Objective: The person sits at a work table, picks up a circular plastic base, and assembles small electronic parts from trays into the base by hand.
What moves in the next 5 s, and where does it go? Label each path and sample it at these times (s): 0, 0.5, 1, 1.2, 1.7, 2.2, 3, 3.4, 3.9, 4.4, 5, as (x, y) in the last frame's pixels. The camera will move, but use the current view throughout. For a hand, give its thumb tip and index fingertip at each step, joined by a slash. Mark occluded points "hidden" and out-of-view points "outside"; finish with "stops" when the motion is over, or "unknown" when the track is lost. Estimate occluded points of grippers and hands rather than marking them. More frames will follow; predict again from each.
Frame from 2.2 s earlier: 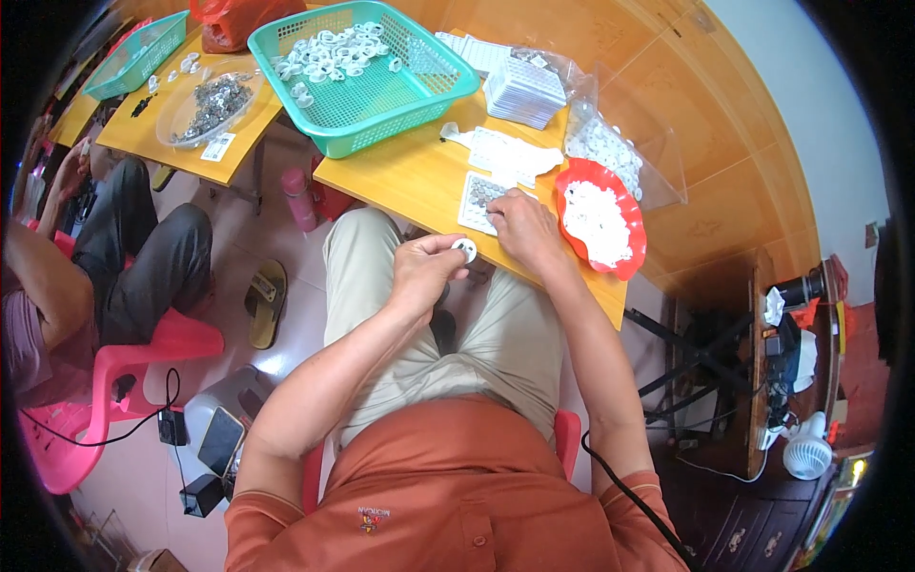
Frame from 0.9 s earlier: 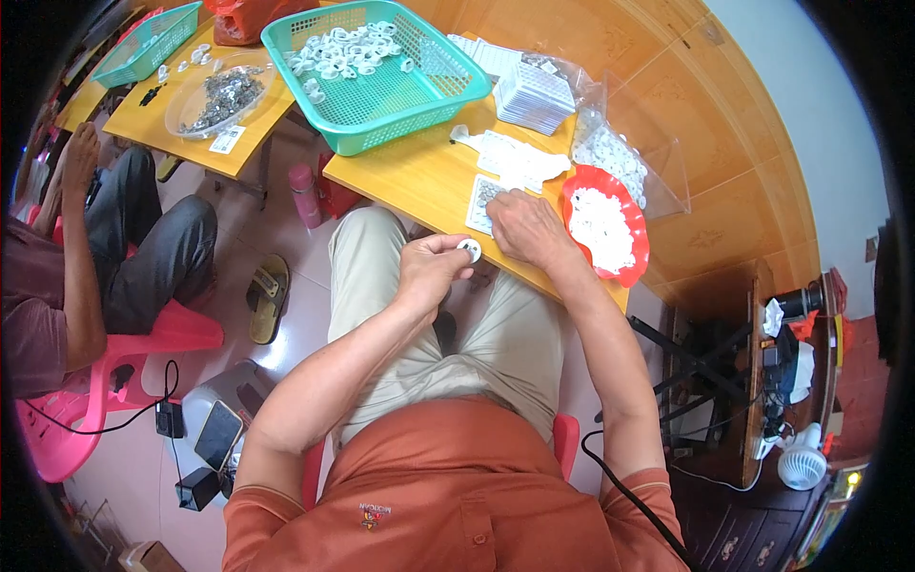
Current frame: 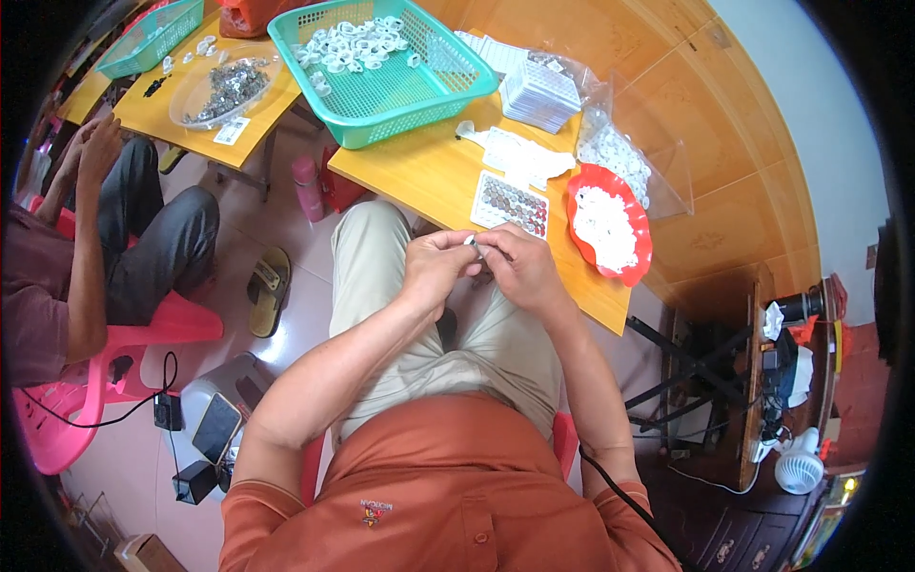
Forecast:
white round plastic base: (472, 246) (474, 243) (479, 244) (481, 245) (488, 250) (491, 249) (494, 251) stops
left hand: (475, 248)/(478, 237) (477, 246)/(481, 236) (482, 250)/(485, 241) (485, 254)/(488, 240) (486, 257)/(489, 243) (491, 257)/(492, 243) (487, 259)/(491, 240) (487, 260)/(491, 239) (493, 258)/(496, 241) (494, 261)/(496, 248) (490, 266)/(493, 249)
right hand: (488, 251)/(482, 238) (494, 247)/(492, 239) (491, 253)/(489, 248) (495, 253)/(491, 250) (498, 253)/(501, 248) (498, 255)/(500, 254) (502, 260)/(505, 258) (503, 254)/(505, 250) (504, 255)/(507, 250) (504, 262)/(503, 259) (504, 265)/(502, 262)

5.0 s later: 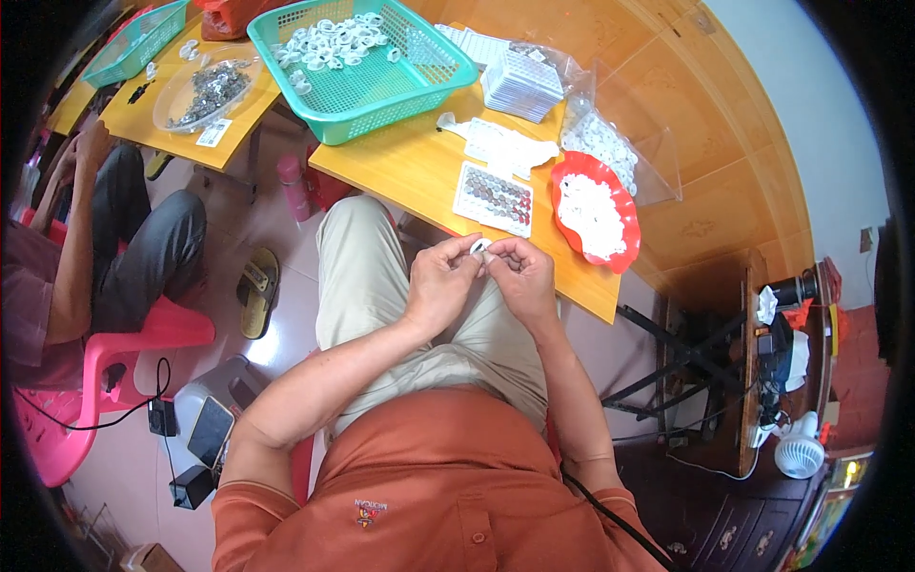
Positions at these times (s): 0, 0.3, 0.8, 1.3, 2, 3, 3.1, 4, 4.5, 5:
small white plastic cover: hidden hidden hidden hidden hidden hidden hidden (583, 212) (552, 227) (517, 249)
right hand: (489, 256)/(487, 253) (492, 252)/(493, 244) (490, 253)/(485, 244) (491, 253)/(487, 247) (490, 259)/(485, 252) (573, 216)/(574, 208) (579, 212)/(581, 202) (581, 213)/(580, 209) (555, 234)/(553, 224) (523, 252)/(518, 240)

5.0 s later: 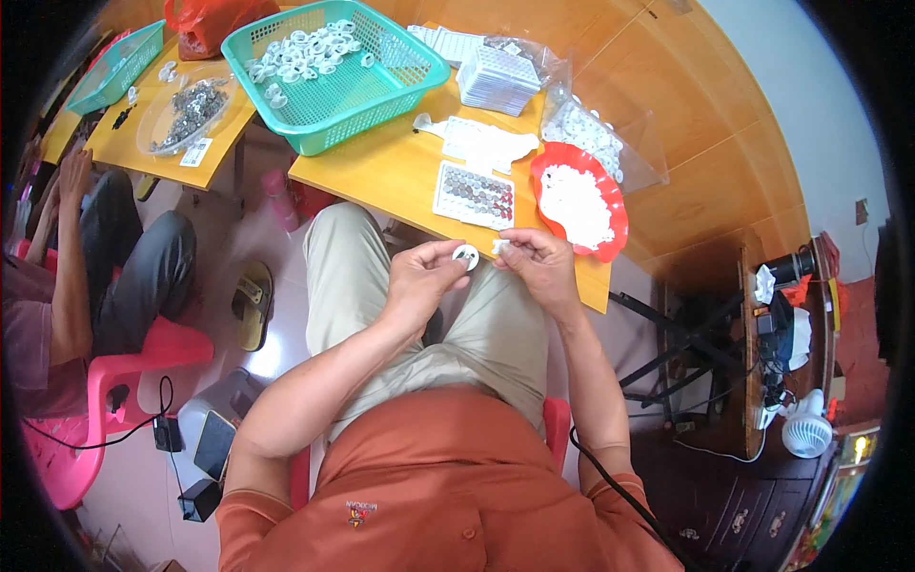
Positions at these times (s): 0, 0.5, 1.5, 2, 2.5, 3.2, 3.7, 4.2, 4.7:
small white plastic cover: (500, 246) (485, 254) (486, 253) (481, 260) (477, 261) stops
right hand: (506, 248)/(500, 237) (488, 257)/(489, 250) (490, 254)/(488, 246) (484, 261)/(482, 253) (485, 261)/(485, 255) (482, 262)/(482, 257) (482, 265)/(480, 259) stops

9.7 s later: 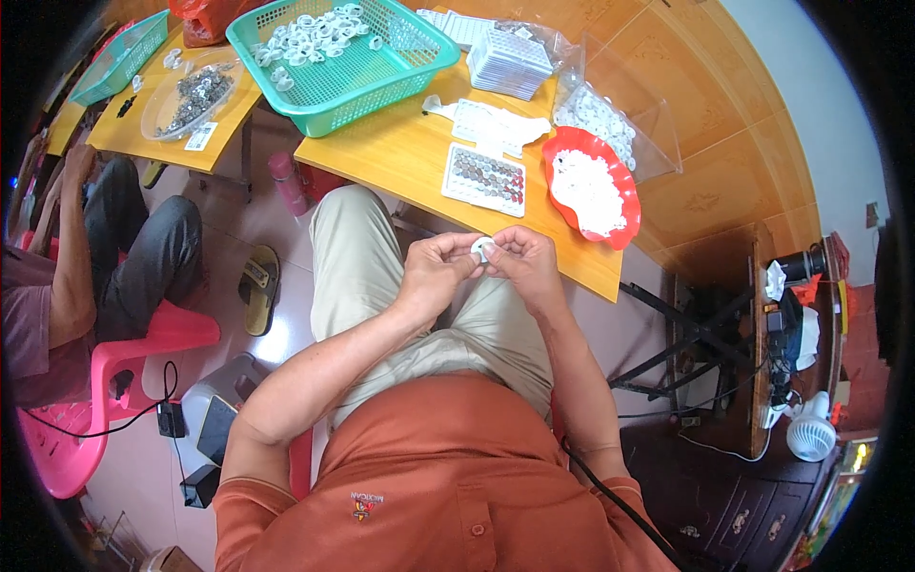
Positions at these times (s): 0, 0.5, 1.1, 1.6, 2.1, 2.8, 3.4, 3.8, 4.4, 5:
white round plastic base: (482, 249) (481, 248) (481, 248) (525, 218) (632, 114) hidden hidden hidden hidden hidden
white round plastic base: (376, 43) (376, 43) (376, 43) (376, 43) (376, 43) (376, 43) (376, 43) (376, 43) (384, 44) (402, 52)
small white plastic cover: (483, 250) (482, 249) (482, 249) (525, 218) hidden hidden hidden hidden hidden hidden
left hand: (478, 255)/(484, 239) (478, 252)/(483, 239) (479, 252)/(481, 236) (472, 246)/(475, 232) (466, 245)/(470, 235) (470, 244)/(474, 236) (472, 241)/(477, 233) (474, 237)/(480, 231) (481, 236)/(486, 227) (462, 220)/(468, 213)
right hand: (485, 248)/(487, 245) (489, 243)/(485, 245) (494, 250)/(491, 244) (535, 221)/(533, 217) (652, 117)/(647, 113) (519, 141)/(522, 137) (474, 150)/(475, 144) (428, 85)/(429, 82) (397, 45)/(379, 39) (402, 55)/(397, 46)

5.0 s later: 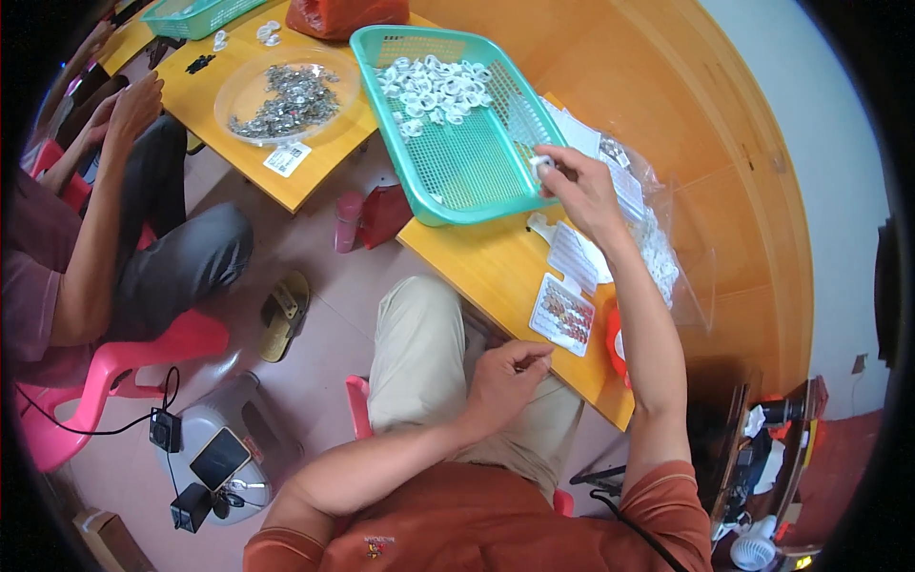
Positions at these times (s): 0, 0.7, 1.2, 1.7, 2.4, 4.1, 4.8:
white round plastic base: (540, 167) (547, 335) (547, 340) (546, 344) (542, 358) (533, 356) (532, 353)
left hand: (546, 359)/(549, 350) (537, 345)/(537, 320) (536, 347)/(538, 326) (538, 350)/(538, 334) (539, 359)/(541, 338) (531, 357)/(532, 342) (532, 354)/(532, 339)
right hand: (542, 173)/(536, 156) (546, 345)/(544, 326) (550, 353)/(546, 327) (554, 350)/(549, 333) (559, 347)/(551, 342) (564, 326)/(562, 320) (551, 354)/(550, 344)

